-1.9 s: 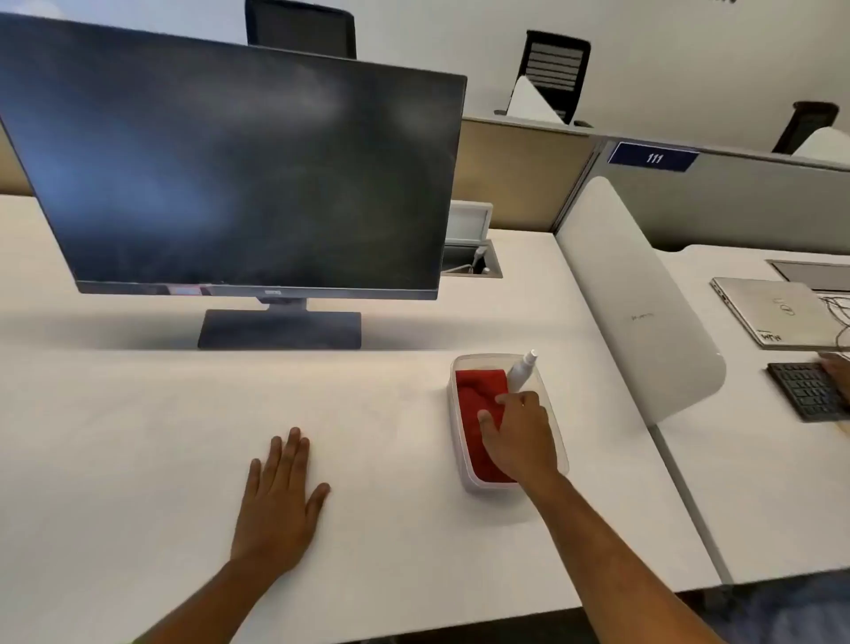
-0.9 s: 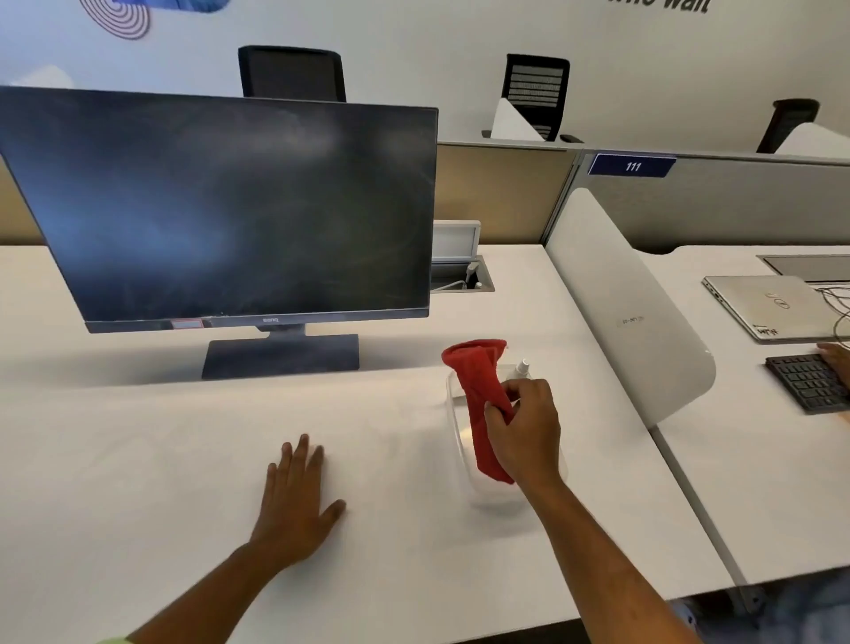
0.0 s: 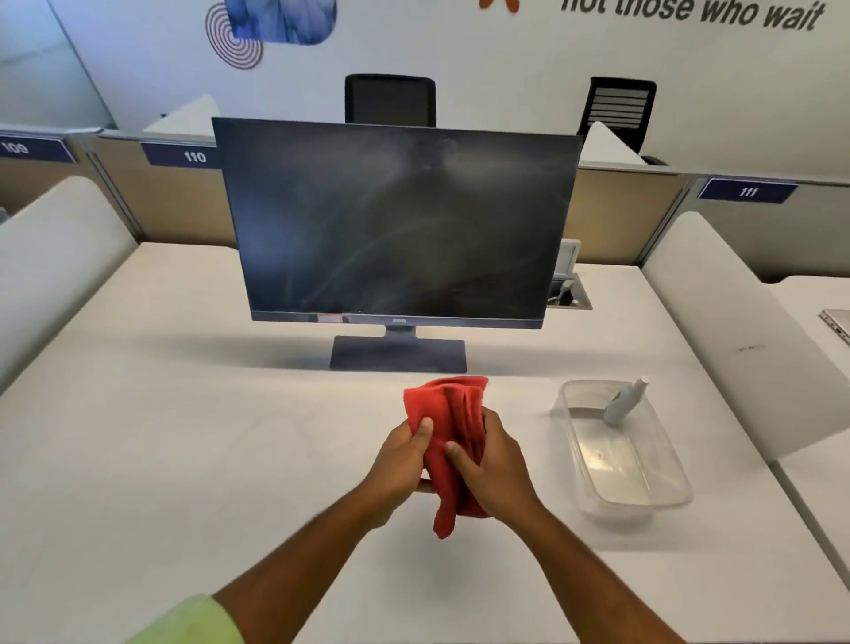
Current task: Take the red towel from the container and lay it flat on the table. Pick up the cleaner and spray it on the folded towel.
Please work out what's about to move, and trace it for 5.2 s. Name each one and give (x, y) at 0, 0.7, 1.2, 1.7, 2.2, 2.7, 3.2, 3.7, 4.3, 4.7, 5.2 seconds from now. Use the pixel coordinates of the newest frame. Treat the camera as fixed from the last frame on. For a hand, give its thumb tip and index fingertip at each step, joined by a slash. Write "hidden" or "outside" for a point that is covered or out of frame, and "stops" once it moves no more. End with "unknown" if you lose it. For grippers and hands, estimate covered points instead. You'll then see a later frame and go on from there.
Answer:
red towel: (450, 438) (427, 497) (429, 497) (437, 497) stops
small white spray bottle: (624, 402) (624, 402) (624, 402) (624, 402) (623, 404) (589, 383) (476, 427) (453, 468) (431, 477) (444, 455) (497, 453)
left hand: (428, 413)/(440, 414) (386, 472)/(381, 443) (407, 504)/(400, 449) (533, 445)/(526, 405) (593, 441)/(576, 395) (582, 416)/(570, 375) (488, 451)/(491, 446) (396, 513)/(399, 467) (386, 541)/(373, 466) stops
right hand: (447, 437)/(462, 412) (457, 476)/(471, 443) (451, 490)/(467, 450) (606, 396)/(628, 375) (643, 385)/(646, 383) (619, 365)/(615, 354) (468, 423)/(490, 377) (433, 473)/(436, 421) (422, 492)/(416, 445) (437, 469)/(428, 425) (486, 460)/(487, 425)

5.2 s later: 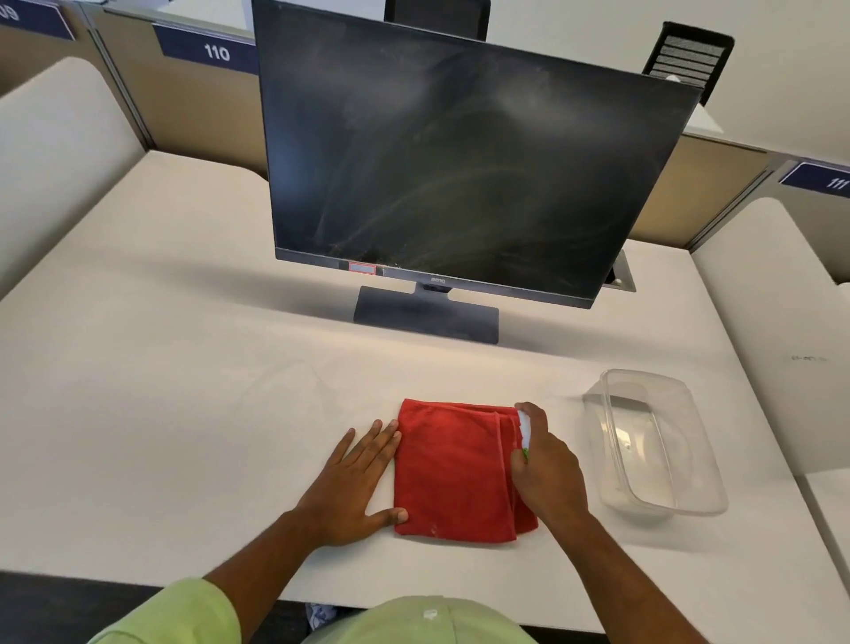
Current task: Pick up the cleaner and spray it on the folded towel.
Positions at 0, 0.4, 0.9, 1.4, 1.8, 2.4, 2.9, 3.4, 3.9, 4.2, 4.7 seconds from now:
small white spray bottle: (525, 433) (532, 457) (515, 515) (463, 516) (545, 526) (533, 446) (468, 416) (587, 419) (629, 404) (565, 388) (557, 391)
left hand: (409, 511)/(398, 431) (409, 511)/(398, 431) (409, 510)/(399, 432) (408, 509)/(397, 432) (408, 509)/(397, 432) (408, 509)/(397, 432) (408, 510)/(397, 435) (408, 475)/(394, 420) (430, 455)/(392, 433) (428, 456)/(406, 446) (437, 445)/(427, 443)
right hand: (516, 442)/(522, 406) (526, 473)/(525, 427) (499, 524)/(505, 481) (459, 526)/(450, 480) (537, 547)/(537, 494) (525, 456)/(531, 423) (463, 427)/(460, 389) (571, 409)/(599, 383) (612, 405)/(629, 389) (557, 390)/(561, 380) (541, 398)/(568, 368)

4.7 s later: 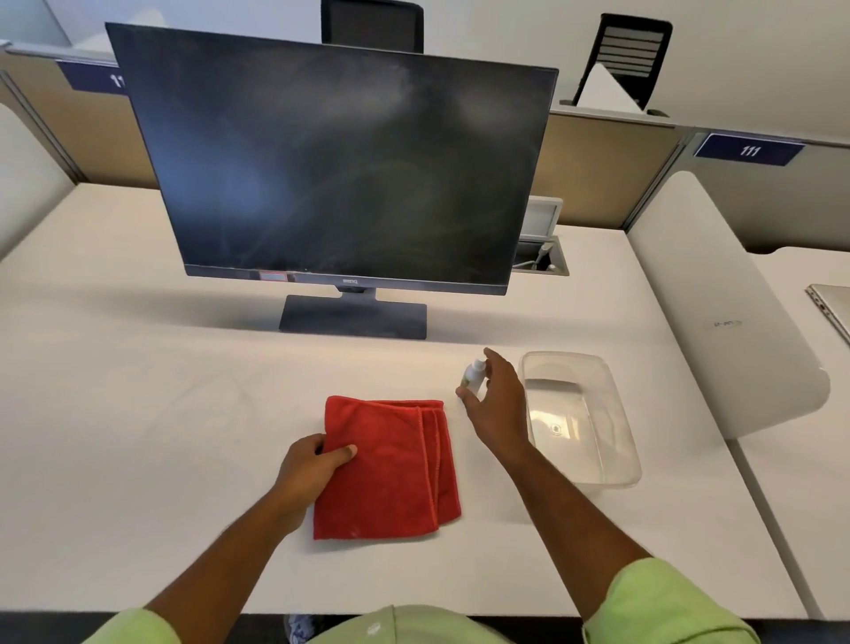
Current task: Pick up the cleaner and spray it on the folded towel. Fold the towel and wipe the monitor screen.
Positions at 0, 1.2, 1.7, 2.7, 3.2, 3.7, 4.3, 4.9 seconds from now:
red towel: (385, 467) (285, 422) (295, 442) (332, 400) (312, 366) (293, 357) (208, 40) (196, 69)
left hand: (353, 443)/(346, 443) (239, 413)/(261, 410) (234, 435)/(266, 422) (291, 410)/(278, 388) (373, 429)/(364, 355) (175, 318)/(201, 307) (73, 17)/outside (81, 73)/(111, 14)
right hand: (457, 387)/(484, 355) (291, 412)/(307, 397) (307, 403)/(325, 388) (395, 369)/(404, 345) unknown

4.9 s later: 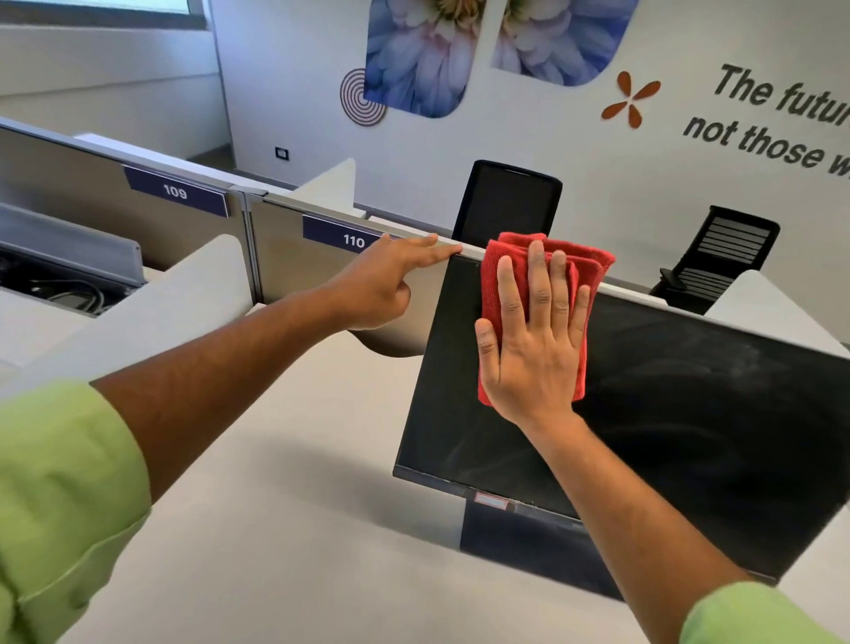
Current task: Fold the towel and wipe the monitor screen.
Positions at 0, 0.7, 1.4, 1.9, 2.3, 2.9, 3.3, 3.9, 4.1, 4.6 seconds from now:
red towel: (539, 316) (504, 310) (464, 398) (480, 413) (512, 312) (437, 458) (478, 482) (443, 478) (484, 497) (443, 485)
left hand: (396, 282)/(452, 240) (396, 280)/(452, 246) (397, 281)/(453, 241) (437, 299)/(460, 236) (415, 275)/(458, 240) (424, 286)/(447, 241) (434, 291)/(452, 242) (432, 292)/(449, 245) (434, 292)/(451, 245) (430, 298)/(446, 246)
right hand: (489, 309)/(518, 256) (453, 324)/(463, 267) (425, 436)/(412, 388) (445, 434)/(430, 387) (472, 327)/(476, 270) (426, 496)/(390, 464) (467, 518)/(431, 477) (421, 518)/(397, 464) (461, 534)/(437, 484) (414, 542)/(399, 482)

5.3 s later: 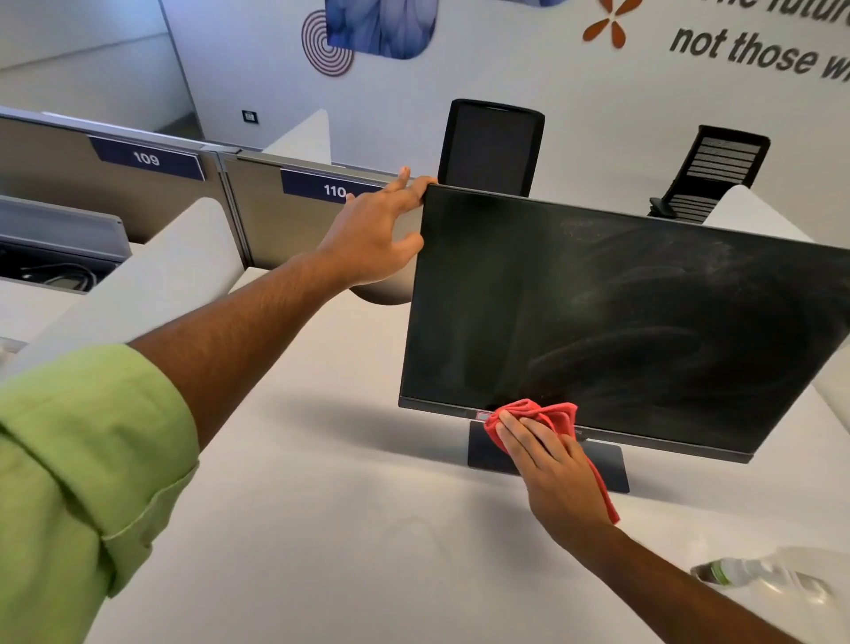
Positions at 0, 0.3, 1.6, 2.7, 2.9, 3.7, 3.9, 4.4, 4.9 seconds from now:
red towel: (547, 436) (459, 414) (572, 448) (539, 412) (556, 377) (535, 236) (503, 242) (502, 331) (475, 248)
left hand: (422, 231)/(431, 177) (419, 233)/(431, 178) (498, 374)/(506, 300) (543, 368)/(560, 343) (553, 333)/(566, 276) (478, 184)/(488, 175) (481, 162)/(484, 169) (460, 168)/(459, 159) (418, 137)/(452, 179)
right hand: (523, 486)/(508, 428) (432, 457)/(418, 407) (593, 432)/(576, 394) (568, 345)/(498, 366) (565, 382)/(529, 344) (506, 255)/(550, 203) (475, 266)/(492, 214) (491, 365)/(484, 320) (448, 276)/(452, 219)

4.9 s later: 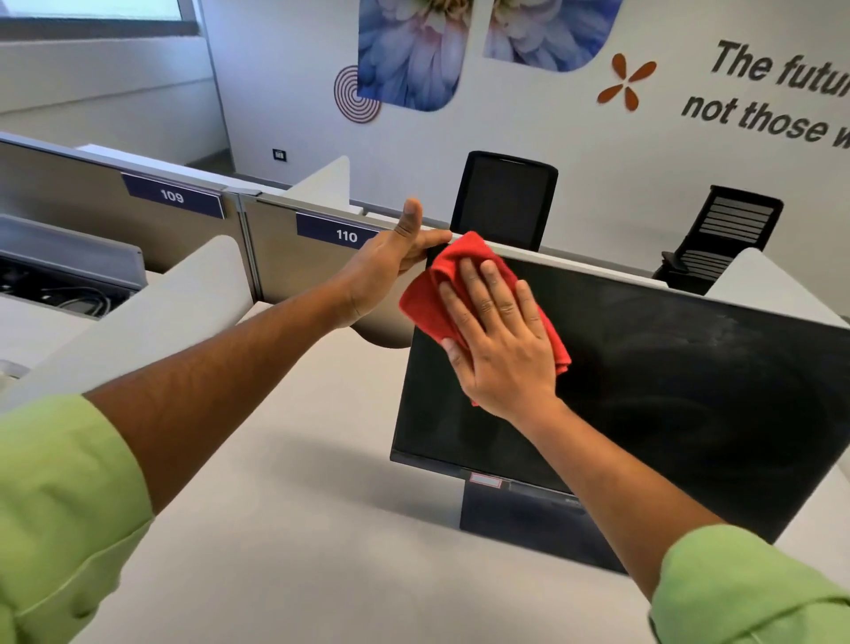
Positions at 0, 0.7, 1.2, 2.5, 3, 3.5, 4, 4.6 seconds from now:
red towel: (475, 308) (463, 327) (433, 444) (532, 359) (550, 346) (492, 467) (507, 317) (493, 286)
left hand: (421, 207)/(457, 240) (428, 207)/(457, 243) (439, 222)/(456, 240) (447, 232)/(462, 248) (446, 230)/(465, 243) (445, 233)/(461, 244) (447, 223)/(461, 245) (452, 225)/(465, 260)
right hand: (448, 334)/(455, 278) (454, 338)/(432, 293) (444, 463)/(401, 439) (521, 381)/(512, 336) (549, 363)/(527, 319) (505, 496)/(463, 462) (490, 339)/(491, 288) (475, 295)/(474, 240)

